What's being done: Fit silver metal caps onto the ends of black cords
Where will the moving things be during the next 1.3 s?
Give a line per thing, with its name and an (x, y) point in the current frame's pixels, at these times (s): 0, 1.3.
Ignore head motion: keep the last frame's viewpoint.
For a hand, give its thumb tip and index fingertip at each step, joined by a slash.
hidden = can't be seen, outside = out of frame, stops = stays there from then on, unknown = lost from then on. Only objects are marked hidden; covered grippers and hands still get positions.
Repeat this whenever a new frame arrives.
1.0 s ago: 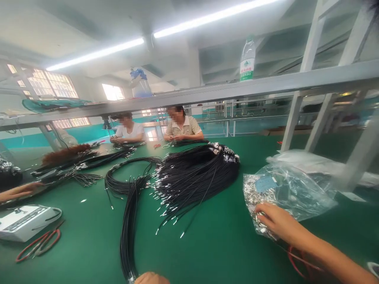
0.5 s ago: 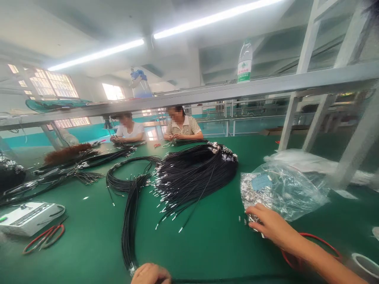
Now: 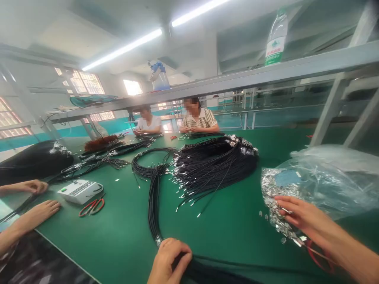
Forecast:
small silver metal cap: (286, 211) (272, 213)
left hand: (190, 254)/(189, 258) (239, 235)/(238, 242)
right hand: (274, 200)/(272, 199) (276, 211)/(271, 206)

